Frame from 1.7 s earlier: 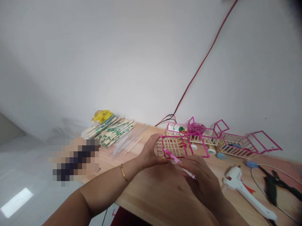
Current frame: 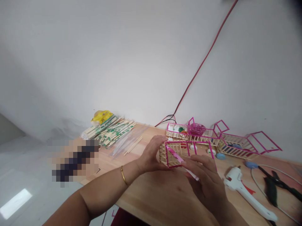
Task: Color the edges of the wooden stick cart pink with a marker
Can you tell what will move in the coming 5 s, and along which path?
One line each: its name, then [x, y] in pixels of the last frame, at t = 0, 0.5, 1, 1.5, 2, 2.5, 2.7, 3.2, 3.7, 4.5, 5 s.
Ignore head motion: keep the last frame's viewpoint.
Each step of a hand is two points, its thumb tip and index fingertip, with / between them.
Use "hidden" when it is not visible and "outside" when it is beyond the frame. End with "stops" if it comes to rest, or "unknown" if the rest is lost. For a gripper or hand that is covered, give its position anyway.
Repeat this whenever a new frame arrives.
right hand: [188, 170]/[181, 164] [189, 171]/[182, 165] [189, 174]/[183, 168] [190, 174]/[184, 169] [193, 168]/[188, 164] [189, 166]/[185, 161] [191, 166]/[186, 161] [189, 168]/[183, 163] stops

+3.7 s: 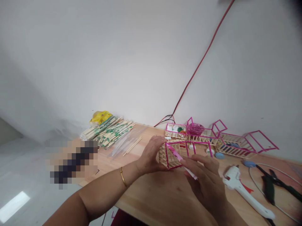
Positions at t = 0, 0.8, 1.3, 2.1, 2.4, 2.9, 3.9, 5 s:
wooden stick cart with pink edges: [178, 154] [177, 153] [177, 152] [176, 151] [176, 151] [172, 144] [166, 140] [166, 141]
pink and white marker: [182, 162] [184, 161] [184, 162] [194, 156] [195, 156] [190, 159] [189, 157] [188, 157]
left hand: [175, 174]/[168, 142] [175, 173]/[168, 141] [175, 172]/[167, 140] [174, 169]/[167, 140] [172, 167]/[166, 139] [170, 162]/[160, 134] [167, 152]/[159, 136] [167, 152]/[160, 136]
right hand: [187, 168]/[181, 163] [188, 168]/[182, 163] [187, 167]/[182, 163] [193, 158]/[192, 153] [193, 158]/[192, 152] [193, 166]/[190, 159] [190, 163]/[185, 157] [188, 163]/[183, 155]

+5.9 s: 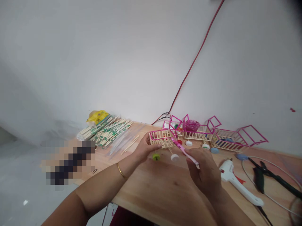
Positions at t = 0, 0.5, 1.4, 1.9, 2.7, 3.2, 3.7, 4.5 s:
wooden stick cart with pink edges: [163, 139] [163, 138] [165, 141] [169, 143] [170, 143] [165, 139] [163, 142] [168, 142]
pink and white marker: [185, 153] [180, 155] [173, 160] [170, 158] [173, 161] [184, 160] [200, 140] [202, 141]
left hand: [162, 147]/[159, 134] [164, 150]/[158, 134] [168, 154]/[159, 135] [169, 160]/[161, 137] [172, 159]/[164, 141] [168, 156]/[156, 132] [153, 143]/[165, 137] [153, 140]/[168, 146]
right hand: [190, 159]/[185, 152] [183, 161]/[178, 153] [177, 167]/[171, 160] [175, 164]/[169, 156] [177, 167]/[172, 160] [189, 169]/[181, 163] [184, 156]/[195, 142] [187, 153]/[198, 142]

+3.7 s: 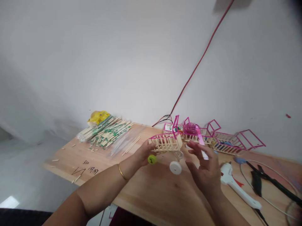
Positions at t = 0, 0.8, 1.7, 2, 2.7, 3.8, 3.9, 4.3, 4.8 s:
wooden stick cart with pink edges: [166, 144] [170, 144] [174, 136] [169, 137] [162, 137] [171, 145] [171, 145] [170, 145] [172, 147]
pink and white marker: [201, 143] [204, 143] [201, 143] [201, 147] [214, 136] [201, 151] [199, 150] [198, 151] [196, 151]
left hand: [157, 145]/[167, 139] [155, 142]/[170, 148] [154, 145]/[169, 145] [154, 143]/[169, 145] [154, 146]/[163, 137] [170, 164]/[161, 139] [171, 164]/[162, 139] [171, 164]/[162, 139] [173, 167]/[163, 142]
right hand: [186, 158]/[197, 145] [189, 155]/[200, 144] [186, 151]/[198, 144] [181, 152]/[198, 147] [200, 149]/[209, 141] [198, 151]/[199, 147] [197, 151]/[198, 148] [195, 153]/[194, 149] [193, 153]/[192, 150]

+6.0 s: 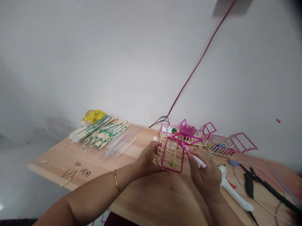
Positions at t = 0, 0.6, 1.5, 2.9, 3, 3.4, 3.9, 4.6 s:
pink and white marker: [192, 155] [192, 156] [188, 156] [184, 163] [185, 164] [182, 166] stops
right hand: [189, 157]/[188, 151] [188, 157]/[187, 152] [186, 158]/[184, 155] [183, 163]/[180, 162] [183, 164]/[180, 162] [181, 165]/[178, 164] [180, 168]/[178, 167] [181, 166]/[179, 165]

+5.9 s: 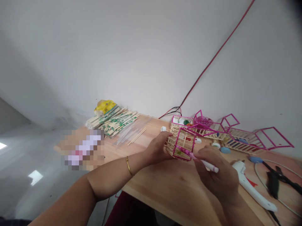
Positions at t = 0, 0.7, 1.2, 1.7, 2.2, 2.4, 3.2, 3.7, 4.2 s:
pink and white marker: [199, 159] [197, 162] [195, 161] [194, 163] [197, 165] [195, 163] [200, 160] [204, 151] [203, 150]
right hand: [195, 158]/[194, 159] [192, 160]/[191, 161] [191, 159]/[190, 160] [191, 160]/[189, 162] [192, 162]/[191, 162] [192, 161]/[191, 163] [197, 158]/[196, 159] [202, 154]/[200, 151] [201, 151]/[199, 147]

